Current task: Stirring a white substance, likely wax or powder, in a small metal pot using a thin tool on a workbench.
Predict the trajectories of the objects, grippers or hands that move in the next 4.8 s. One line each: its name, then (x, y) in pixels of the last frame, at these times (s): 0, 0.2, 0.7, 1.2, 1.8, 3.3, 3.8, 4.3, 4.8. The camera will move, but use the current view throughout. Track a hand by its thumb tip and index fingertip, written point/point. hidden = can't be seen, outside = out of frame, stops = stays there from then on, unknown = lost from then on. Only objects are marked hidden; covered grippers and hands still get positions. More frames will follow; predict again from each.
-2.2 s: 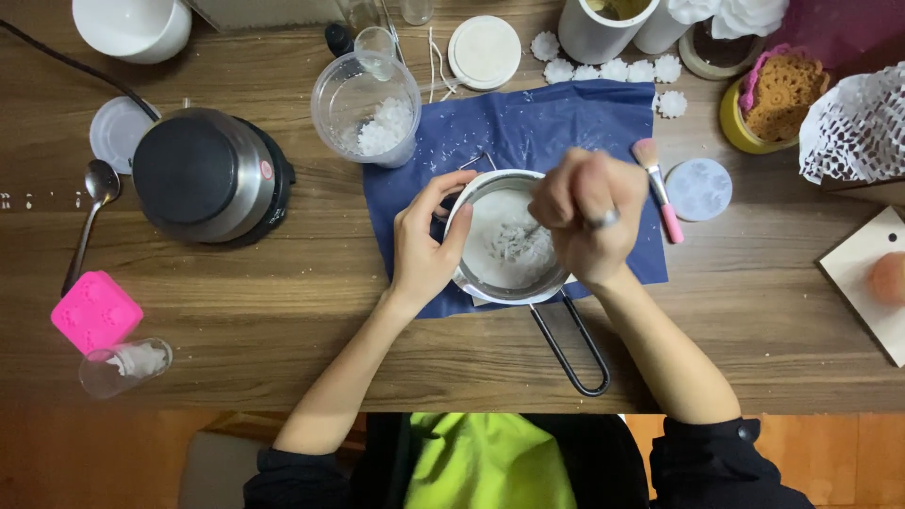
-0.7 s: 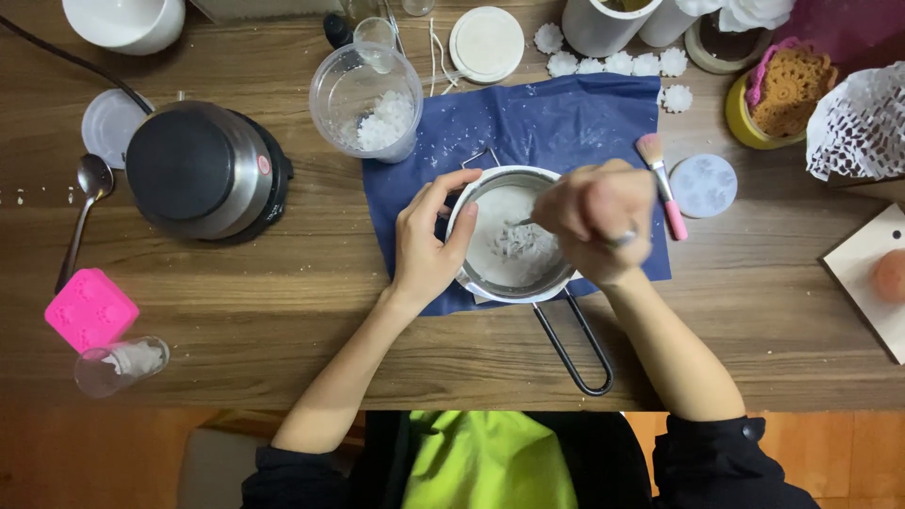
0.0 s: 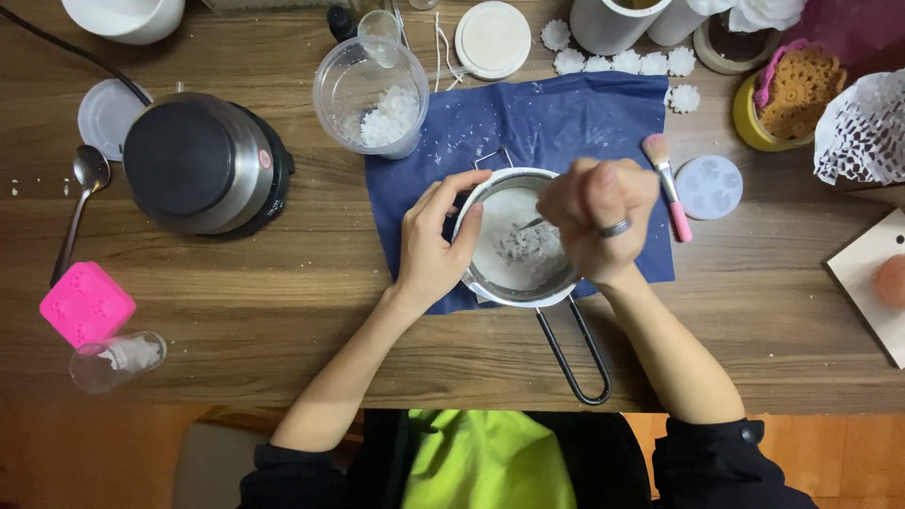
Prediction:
thin metal stirring tool: (533, 223) (533, 214) (524, 205) (515, 211) hidden (523, 208) (540, 217) (564, 229) (570, 223)
left hand: (478, 202)/(492, 175) (476, 200)/(489, 173) (476, 200)/(489, 173) (474, 205)/(461, 180) (474, 203)/(463, 180) (477, 200)/(477, 183) (470, 204)/(470, 183) (526, 247)/(521, 223) (513, 229)/(525, 229)
right hand: (607, 166)/(593, 224) (589, 126)/(576, 193) (521, 93)/(534, 163) (508, 65)/(527, 132) (608, 132)/(610, 193) (537, 89)/(549, 162) (619, 24)/(616, 112) (832, 177)/(728, 234) (716, 191)/(655, 239)

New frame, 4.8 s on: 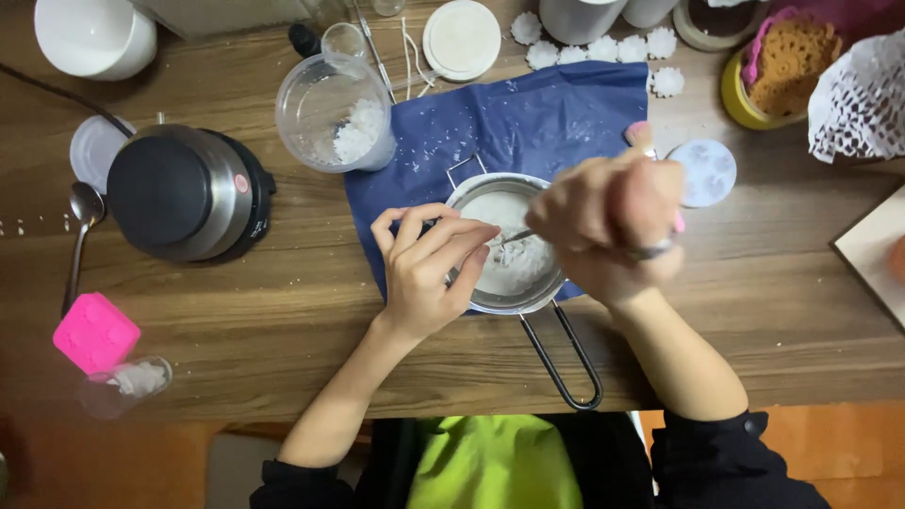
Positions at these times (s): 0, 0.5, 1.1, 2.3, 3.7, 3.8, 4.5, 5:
left hand: (484, 236)/(497, 235) (485, 231)/(483, 241) (474, 239)/(479, 244) (454, 242)/(451, 267) (464, 238)/(453, 251) (464, 237)/(454, 249) (453, 230)/(452, 244) (460, 220)/(457, 235)
right hand: (655, 199)/(613, 245) (710, 154)/(639, 233) (558, 187)/(562, 255) (449, 243)/(456, 288) (433, 229)/(454, 276) (431, 226)/(439, 267) (414, 184)/(447, 237) (416, 162)/(451, 221)

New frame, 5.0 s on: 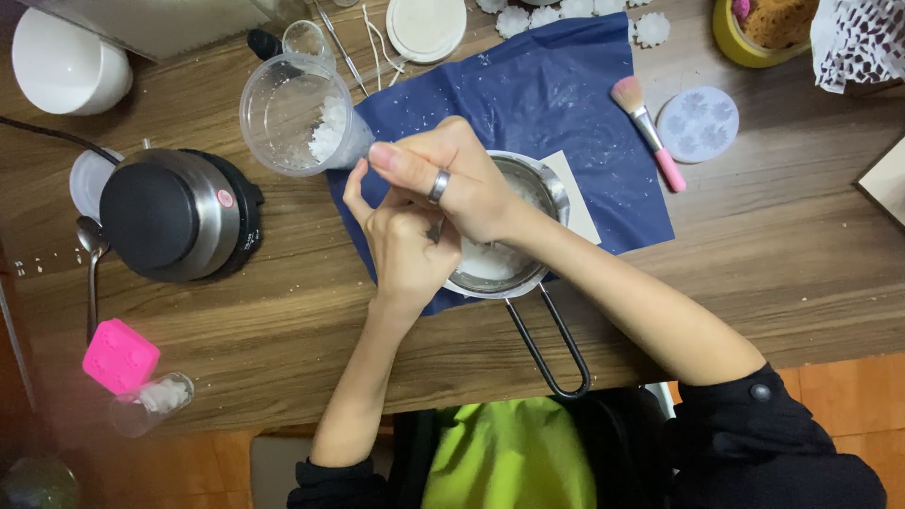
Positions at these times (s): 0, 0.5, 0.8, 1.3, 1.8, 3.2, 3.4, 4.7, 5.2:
thin metal stirring tool: hidden hidden hidden (483, 207) hidden hidden (455, 234) hidden hidden
left hand: (445, 206)/(445, 222) (454, 203)/(451, 221) (460, 193)/(471, 189) (457, 214)/(460, 193) (479, 229)/(485, 223) (465, 201)/(451, 225) (458, 202)/(450, 230) (451, 194)/(451, 164) (447, 192)/(455, 169)
right hand: (377, 152)/(425, 208) (395, 93)/(441, 154) (417, 52)/(461, 123) (463, 24)/(476, 115) (452, 29)/(456, 125) (426, 136)/(459, 216) (413, 152)/(459, 219) (455, 106)/(498, 200) (438, 142)/(483, 214)

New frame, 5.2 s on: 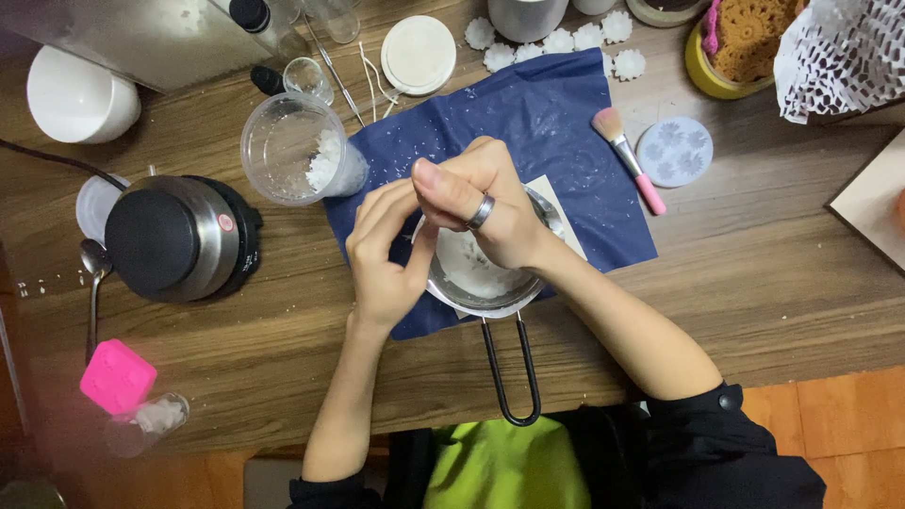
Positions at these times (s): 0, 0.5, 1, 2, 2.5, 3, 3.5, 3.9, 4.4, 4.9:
left hand: (434, 214)/(440, 193) (452, 237)/(451, 245) (460, 231)/(462, 226) (461, 228)/(464, 236) (453, 231)/(457, 239) (446, 226)/(443, 248) (450, 228)/(451, 228) (454, 226)/(455, 230) (468, 233)/(465, 227) (453, 236)/(468, 218)
right hand: (420, 171)/(465, 236) (388, 194)/(447, 250) (415, 176)/(471, 236) (413, 188)/(465, 239) (410, 192)/(456, 243) (382, 170)/(405, 227) (372, 137)/(430, 187) (376, 121)/(434, 176) (417, 102)/(441, 183) (488, 89)/(481, 192)

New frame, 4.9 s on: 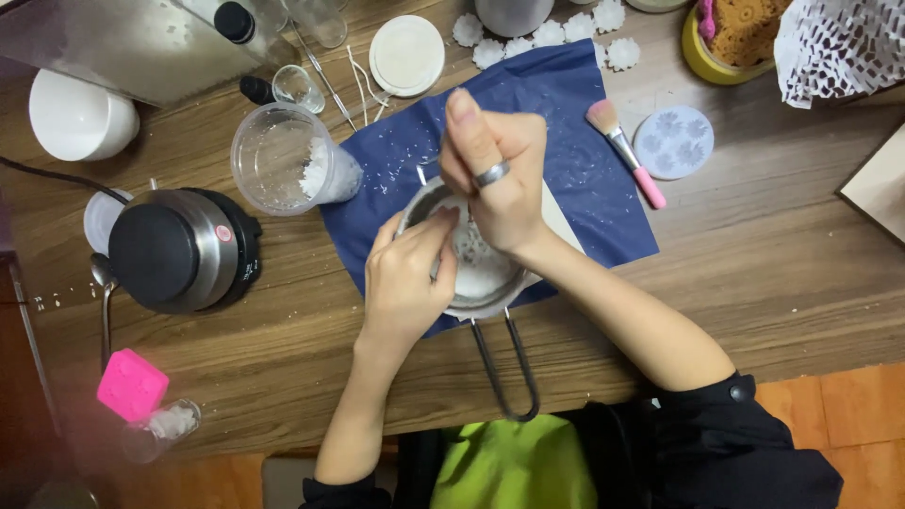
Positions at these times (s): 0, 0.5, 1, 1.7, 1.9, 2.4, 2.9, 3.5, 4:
left hand: (446, 238)/(461, 219) (454, 233)/(455, 225) (447, 234)/(451, 236) (447, 226)/(450, 228) (452, 228)/(453, 230) (458, 232)/(463, 235) (452, 231)/(452, 235) (437, 232)/(441, 241) (444, 233)/(445, 241)
right hand: (462, 92)/(463, 196) (421, 158)/(444, 242) (408, 171)/(445, 240) (352, 141)/(407, 204) (359, 164)/(428, 216) (387, 125)/(432, 197) (399, 168)/(439, 239) (384, 180)/(434, 241) (392, 185)/(444, 248)

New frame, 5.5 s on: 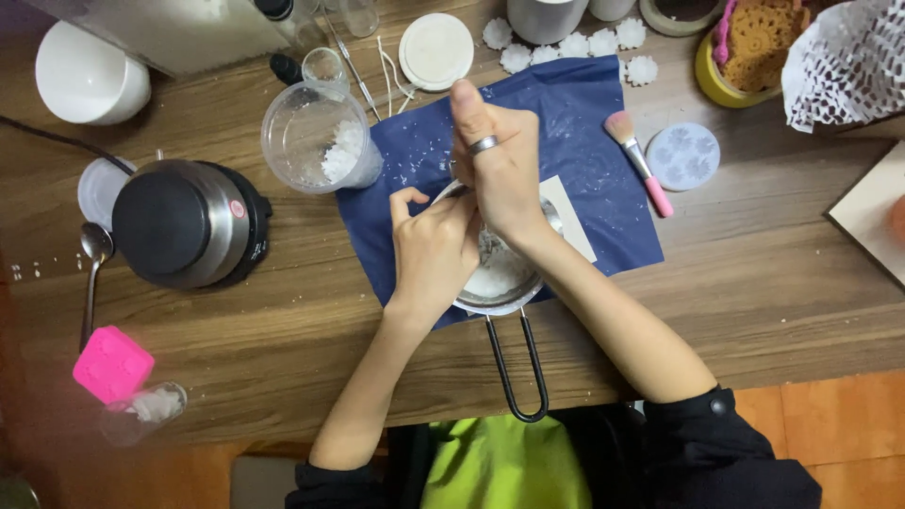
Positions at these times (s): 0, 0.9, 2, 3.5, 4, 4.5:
left hand: (466, 216)/(481, 215) (471, 223)/(484, 225) (470, 217)/(476, 227) (461, 226)/(456, 238) (471, 224)/(462, 233) (524, 319)/(455, 205)
right hand: (462, 90)/(485, 162) (490, 88)/(476, 172) (479, 129)/(479, 207) (450, 101)/(463, 170) (449, 95)/(463, 171) (441, 112)/(460, 192)

